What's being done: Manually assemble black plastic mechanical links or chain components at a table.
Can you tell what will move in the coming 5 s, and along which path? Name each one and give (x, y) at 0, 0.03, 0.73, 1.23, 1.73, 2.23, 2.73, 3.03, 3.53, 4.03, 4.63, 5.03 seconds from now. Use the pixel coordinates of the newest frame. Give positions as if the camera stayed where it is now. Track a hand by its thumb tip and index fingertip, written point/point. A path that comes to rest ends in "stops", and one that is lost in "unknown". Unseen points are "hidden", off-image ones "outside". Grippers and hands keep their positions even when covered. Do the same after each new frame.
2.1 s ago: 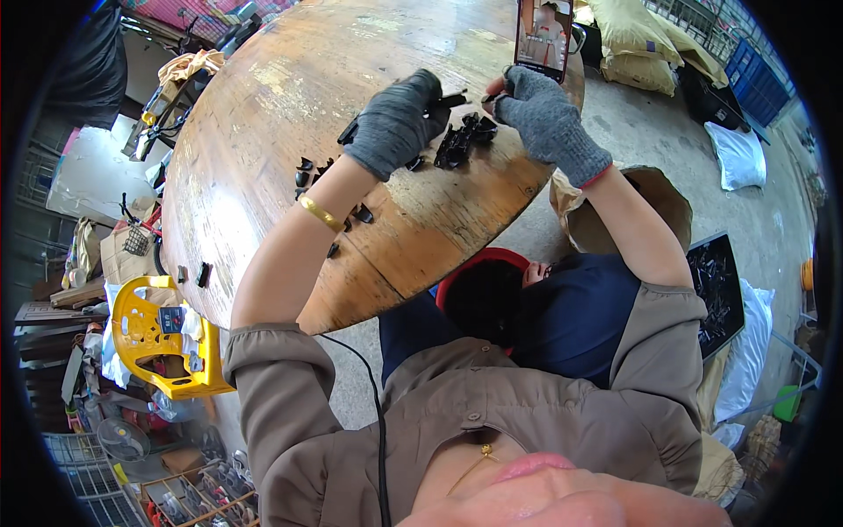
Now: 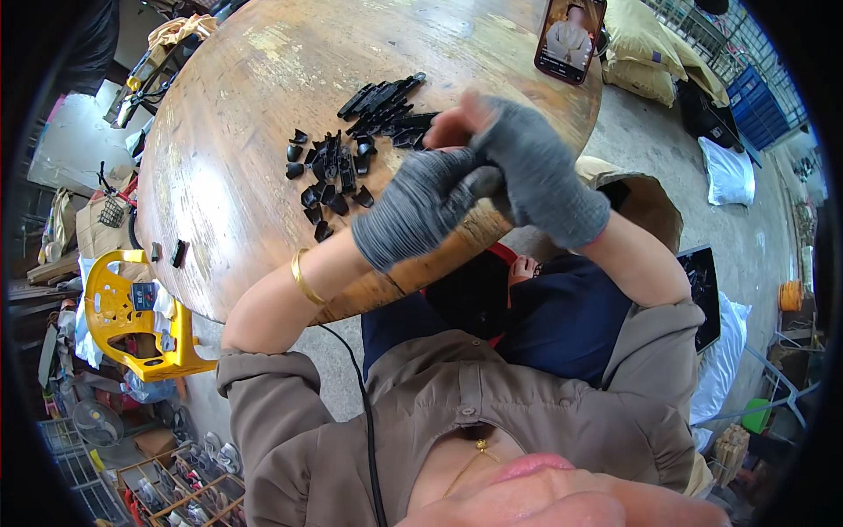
long black plastic link: hidden hidden hidden hidden (462, 202) (455, 136) (462, 220) (441, 219) (446, 129) (457, 147) hidden hidden
left hand: (490, 186)/(494, 171) (490, 190)/(493, 172) (507, 247)/(510, 220) (418, 136)/(419, 112) (454, 197)/(466, 180) (446, 154)/(448, 147) (444, 207)/(448, 204) (425, 220)/(434, 214) (435, 136)/(440, 139) (455, 158)/(459, 155) (507, 288)/(507, 268) (445, 149)/(448, 119)
right hand: (466, 94)/(440, 148) (466, 96)/(434, 151) (485, 125)/(486, 111) (492, 133)/(483, 113) (493, 160)/(483, 140) (480, 124)/(467, 120) (471, 153)/(466, 135) (440, 193)/(434, 178) (473, 105)/(472, 123) (484, 110)/(463, 117) (499, 97)/(490, 78) (473, 131)/(463, 112)

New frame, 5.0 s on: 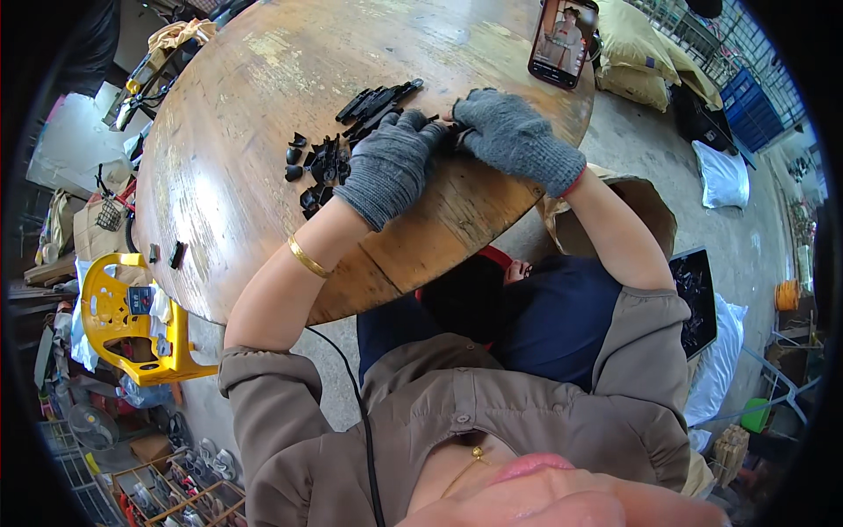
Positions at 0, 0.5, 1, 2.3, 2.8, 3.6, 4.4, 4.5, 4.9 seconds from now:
long black plastic link: hidden hidden hidden hidden hidden (428, 141) (445, 142) (446, 142) hidden
small black plastic cap: hidden hidden hidden hidden (446, 145) (465, 126) (463, 141) (463, 140) hidden
left hand: (441, 152)/(443, 123) (429, 144)/(413, 132) (449, 165)/(447, 140) (473, 202)/(480, 190) (482, 216)/(482, 197) (423, 121)/(431, 121) (442, 150)/(454, 146) (443, 150)/(453, 147) (477, 176)/(481, 175)
right hand: (468, 135)/(458, 116) (488, 159)/(482, 146) (462, 131)/(471, 140) (448, 102)/(422, 162) (464, 134)/(478, 126) (465, 136)/(457, 117) (467, 131)/(461, 132) (466, 133)/(459, 133) (462, 97)/(440, 132)

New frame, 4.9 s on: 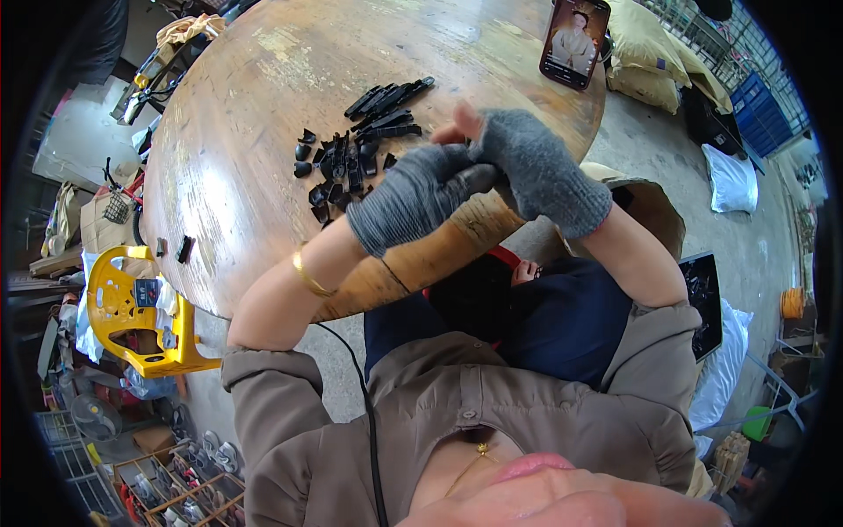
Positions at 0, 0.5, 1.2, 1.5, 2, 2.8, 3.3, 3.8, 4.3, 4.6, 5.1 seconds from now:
long black plastic link: (399, 130) (399, 130) (399, 130) (399, 130) (420, 117) (443, 149) (455, 145) hidden hidden hidden hidden
left hand: (484, 178)/(488, 177) (496, 243)/(500, 234) (500, 296)/(520, 281) (483, 210)/(487, 188) (423, 139)/(412, 132) (448, 165)/(458, 158) (451, 152)/(453, 167) (489, 186)/(497, 178) (501, 253)/(510, 232) (423, 123)/(421, 111) (425, 146)/(416, 135)
right hand: (469, 99)/(447, 133) (496, 96)/(503, 90) (482, 134)/(483, 128) (477, 132)/(475, 129) (475, 119)/(470, 119) (471, 120)/(464, 121) (474, 129)/(465, 128) (456, 153)/(436, 130) (444, 124)/(436, 123) (447, 146)/(448, 133) (472, 142)/(473, 134)

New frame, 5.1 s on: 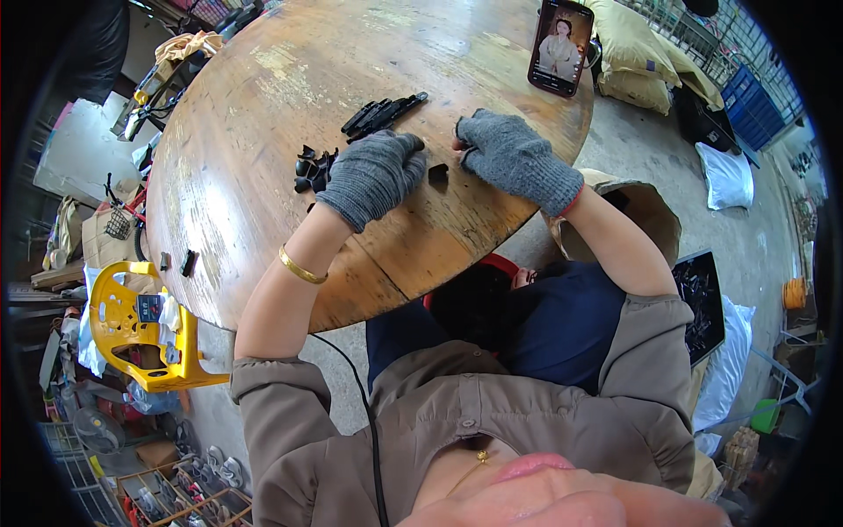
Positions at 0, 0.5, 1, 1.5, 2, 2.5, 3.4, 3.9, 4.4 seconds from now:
long black plastic link: hidden (398, 117) (444, 134) (446, 146) hidden hidden hidden hidden hidden
small black plastic cap: hidden (466, 128) (469, 127) (461, 144) hidden hidden hidden hidden hidden
left hand: (421, 157)/(412, 147) (406, 135)/(404, 108) (431, 145)/(441, 142) (441, 150)/(451, 154) (470, 198)/(476, 187) (469, 212)/(475, 188) (439, 155)/(436, 140) (441, 155)/(450, 151) (476, 193)/(478, 188)
right hand: (466, 152)/(467, 144) (467, 128)/(458, 128) (471, 115)/(462, 119) (463, 131)/(455, 133) (438, 115)/(416, 163) (440, 182)/(440, 163) (462, 126)/(463, 133) (458, 128)/(454, 133) (439, 133)/(428, 156)

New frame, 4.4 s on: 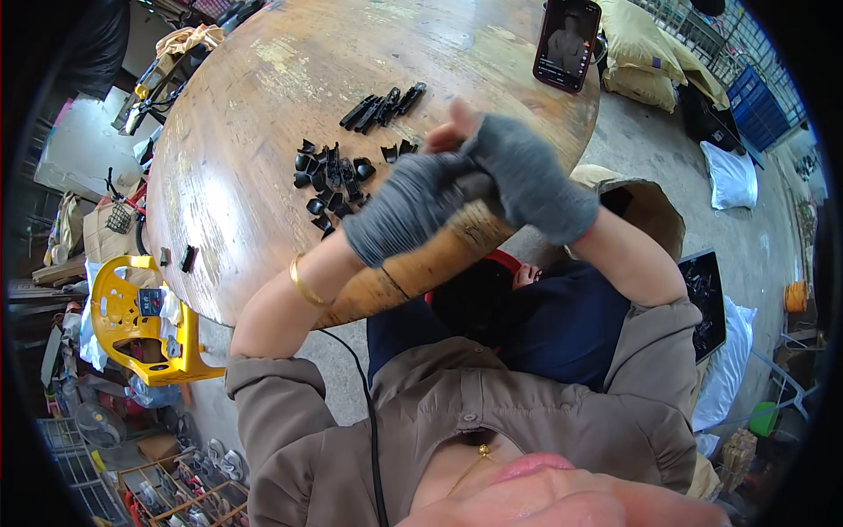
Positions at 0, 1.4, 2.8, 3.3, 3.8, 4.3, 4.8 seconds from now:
long black plastic link: hidden hidden (457, 133) (456, 131) (469, 152) (531, 249) hidden
left hand: (480, 190)/(482, 185) (400, 134)/(389, 110) (444, 143)/(454, 142) (443, 138)/(451, 138) (457, 157)/(466, 161) (516, 255)/(522, 237) (422, 113)/(438, 117)
right hand: (443, 128)/(431, 151) (474, 168)/(474, 151) (484, 116)/(477, 122) (489, 115)/(482, 124) (489, 102)/(464, 131) (452, 118)/(464, 89) (436, 127)/(436, 86)

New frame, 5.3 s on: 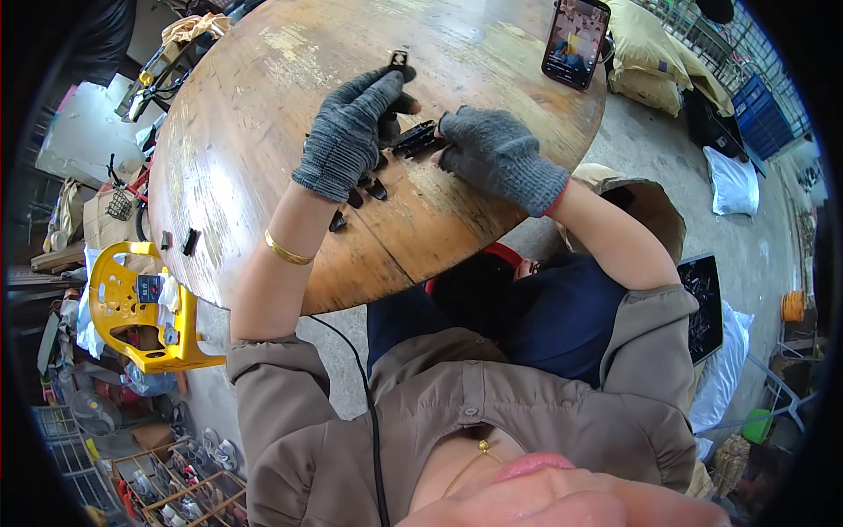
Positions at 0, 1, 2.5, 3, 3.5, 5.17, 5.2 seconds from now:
long black plastic link: (398, 65) (461, 126) hidden hidden hidden hidden hidden
long black plastic link: hidden hidden hidden (402, 125) (333, 88) hidden hidden
left hand: (391, 80)/(407, 77) (454, 132)/(459, 133) (511, 266)/(510, 236) (407, 139)/(409, 125) (323, 93)/(344, 99) (415, 175)/(423, 162) (414, 177)/(423, 163)
right hand: (441, 158)/(449, 137) (481, 109)/(474, 111) (435, 146)/(437, 120) (406, 162)/(406, 143) (385, 153)/(385, 140) (379, 92)/(362, 139) (378, 92)/(359, 140)

